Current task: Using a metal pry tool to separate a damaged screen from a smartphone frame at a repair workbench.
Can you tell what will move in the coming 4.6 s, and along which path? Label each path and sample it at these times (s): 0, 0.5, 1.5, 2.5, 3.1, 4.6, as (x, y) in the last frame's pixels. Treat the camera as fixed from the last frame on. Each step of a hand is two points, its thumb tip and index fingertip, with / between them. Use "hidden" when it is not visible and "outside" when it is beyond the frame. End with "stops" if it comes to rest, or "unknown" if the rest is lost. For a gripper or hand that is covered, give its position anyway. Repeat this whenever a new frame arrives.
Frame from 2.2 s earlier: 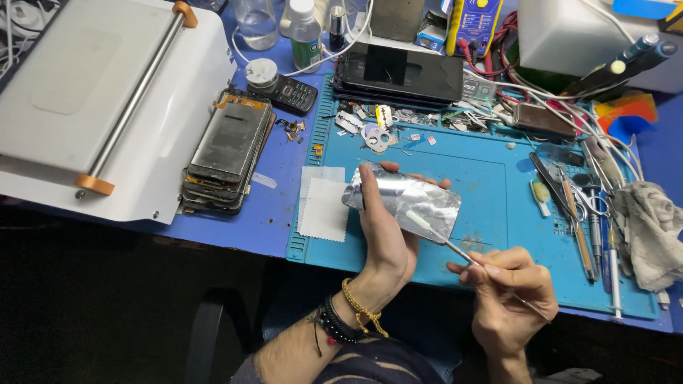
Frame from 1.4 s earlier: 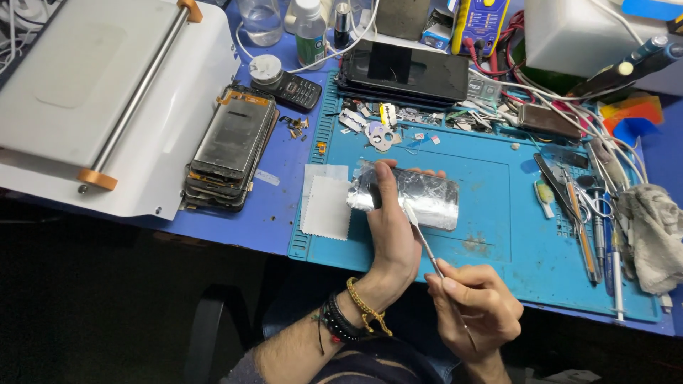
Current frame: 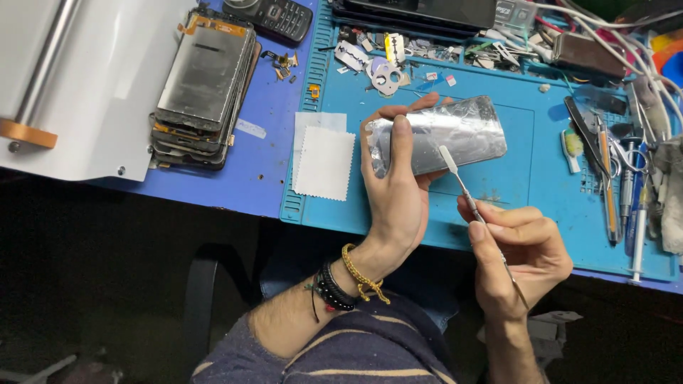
metal pry tool: (483, 226) (495, 232) (507, 227) (487, 237) (511, 237) (508, 239)
left hand: (399, 120)/(408, 109) (399, 121)/(400, 106) (407, 123)/(406, 108) (427, 131)/(402, 113) (434, 132)/(416, 110) (441, 132)/(431, 111)
right hand: (479, 222)/(489, 234) (487, 222)/(502, 234) (505, 219)/(521, 234) (474, 226)/(491, 233) (498, 224)/(514, 230) (496, 228)/(520, 237)

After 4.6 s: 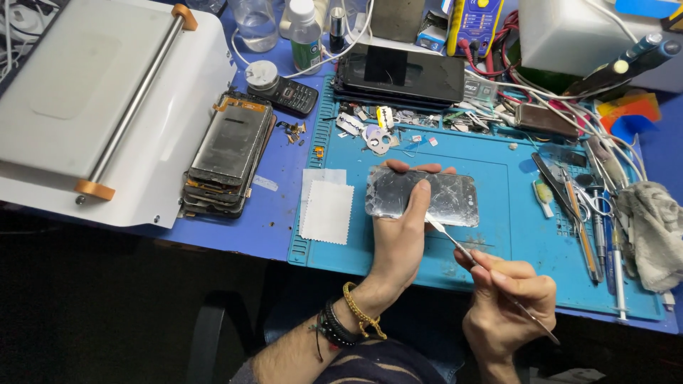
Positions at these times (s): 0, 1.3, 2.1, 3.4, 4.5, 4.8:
cracked LG phone screen: (423, 196) (422, 197) (426, 204) (415, 201) (411, 199) (409, 198)
metal pry tool: (492, 277) (498, 267) (504, 271) (492, 271) (459, 277) (450, 285)
left hand: (422, 182)/(412, 165) (422, 183)/(406, 167) (432, 190)/(418, 173) (380, 177)/(404, 171) (387, 181)/(401, 172) (389, 182)/(395, 170)
right hand: (480, 267)/(502, 275) (488, 258)/(511, 268) (491, 258)/(506, 269) (486, 263)/(507, 276) (448, 271)/(471, 278) (442, 275)/(456, 282)

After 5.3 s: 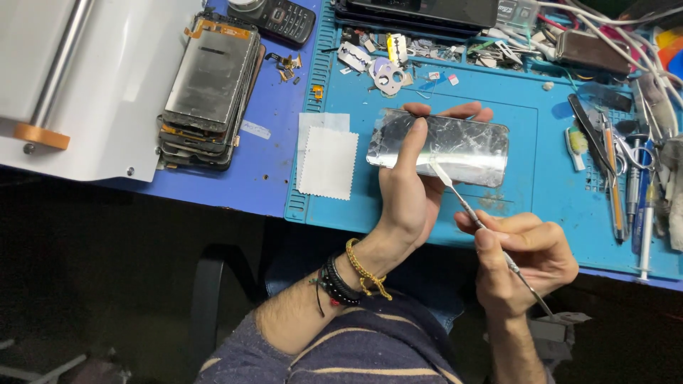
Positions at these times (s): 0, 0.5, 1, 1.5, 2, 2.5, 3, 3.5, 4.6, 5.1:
cracked LG phone screen: (439, 147) (441, 153) (434, 141) (443, 145) (455, 142) (457, 129) (457, 135) (468, 150) (472, 151) (446, 154)
metal pry tool: (490, 238) (503, 233) (473, 240) (474, 237) (510, 221) (508, 215) (513, 216) (531, 219) (540, 212) (505, 215)
left hand: (416, 119)/(434, 108) (420, 121)/(437, 110) (410, 124)/(421, 105) (423, 121)/(436, 104) (404, 129)/(428, 109) (409, 118)/(428, 107) (397, 118)/(425, 109) (395, 117)/(439, 117) (382, 118)/(446, 99) (388, 122)/(448, 112)
right hand: (487, 226)/(496, 240) (499, 221)/(513, 237) (464, 225)/(475, 235) (465, 223)/(477, 231) (498, 210)/(514, 223) (500, 205)/(517, 221) (507, 207)/(523, 219) (525, 213)/(549, 226) (533, 200)/(558, 215) (493, 209)/(517, 223)

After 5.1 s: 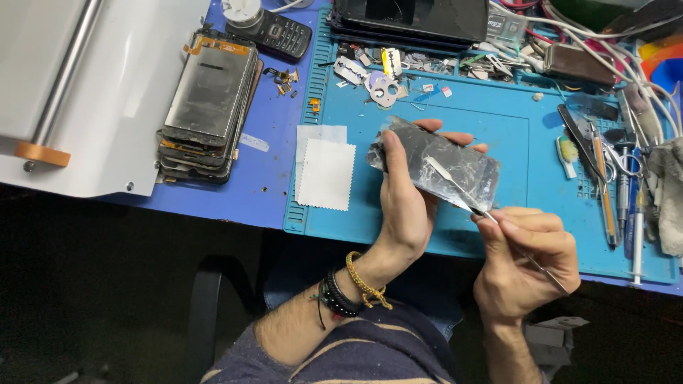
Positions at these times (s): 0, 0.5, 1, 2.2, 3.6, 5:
cracked LG phone screen: (438, 165) (427, 171) (435, 176) (446, 193) stops
metal pry tool: (496, 224) (503, 217) (511, 215) (541, 213) (556, 211) (559, 221)
left hand: (381, 135)/(438, 125) (373, 131)/(438, 138) (383, 135)/(449, 139) (397, 127)/(499, 148) (405, 132)/(488, 169) (407, 132)/(493, 173)
right hand: (485, 218)/(509, 231) (509, 217)/(525, 239) (508, 212)/(530, 234) (562, 217)/(582, 222) (574, 214)/(592, 223) (569, 222)/(596, 232)

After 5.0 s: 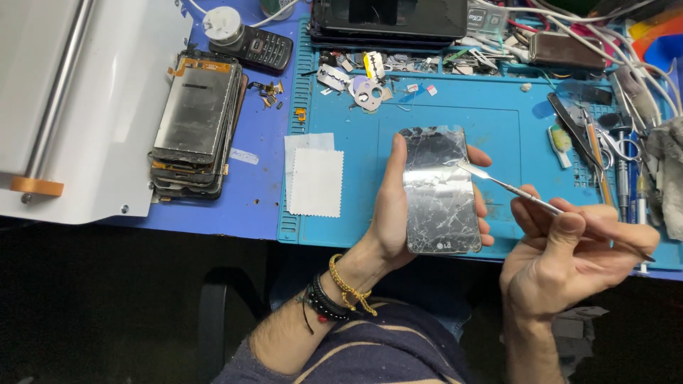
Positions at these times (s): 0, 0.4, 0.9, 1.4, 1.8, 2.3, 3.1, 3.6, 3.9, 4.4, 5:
cracked LG phone screen: (441, 190) (435, 188) (438, 194) (446, 200) (447, 198) (444, 197) (449, 200) (447, 197) (448, 197) (450, 200) (454, 202)
metal pry tool: (554, 210) (510, 226) (552, 207) (561, 199) (555, 205) (548, 227) (572, 217) (544, 242) (532, 246) (560, 238) (560, 243)
left hand: (392, 131)/(482, 166) (385, 133)/(478, 153) (392, 132)/(490, 158) (410, 131)/(510, 167) (407, 133)/(504, 164) (397, 137)/(488, 165) (406, 139)/(492, 176) (401, 139)/(486, 168) (404, 138)/(488, 170) (406, 137)/(495, 175) (407, 141)/(492, 178)
right hand: (563, 211)/(593, 219) (523, 229)/(540, 234) (567, 209)/(592, 216) (580, 196)/(579, 196) (571, 204)/(579, 206) (551, 227)/(571, 228) (576, 217)/(591, 219) (536, 235)/(566, 243) (526, 237)/(551, 251) (560, 233)/(582, 238) (562, 242)/(577, 244)

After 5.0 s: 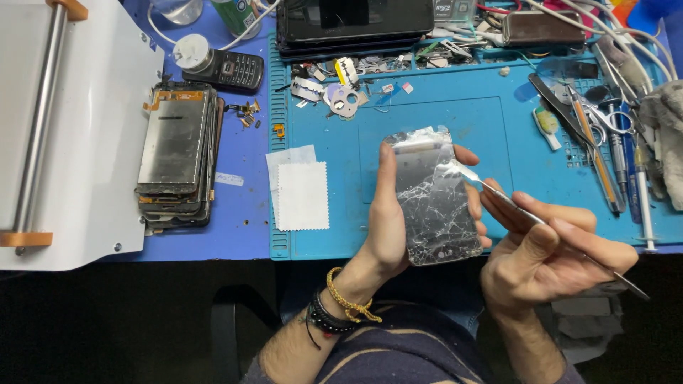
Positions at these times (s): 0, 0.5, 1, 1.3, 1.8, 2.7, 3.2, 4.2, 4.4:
metal pry tool: (546, 227) (541, 224) (539, 222) (537, 227) (548, 216) (535, 224) (553, 209) (552, 207) (556, 212)
left hand: (378, 142)/(469, 168) (383, 138)/(483, 169) stops
right hand: (545, 226)/(566, 225) (540, 225)/(565, 228) (540, 224)/(562, 223) (532, 223)/(561, 224) (547, 213)/(569, 209) (529, 220)/(562, 217) (553, 209)/(578, 202) (552, 208)/(572, 206) (558, 213)/(576, 206)

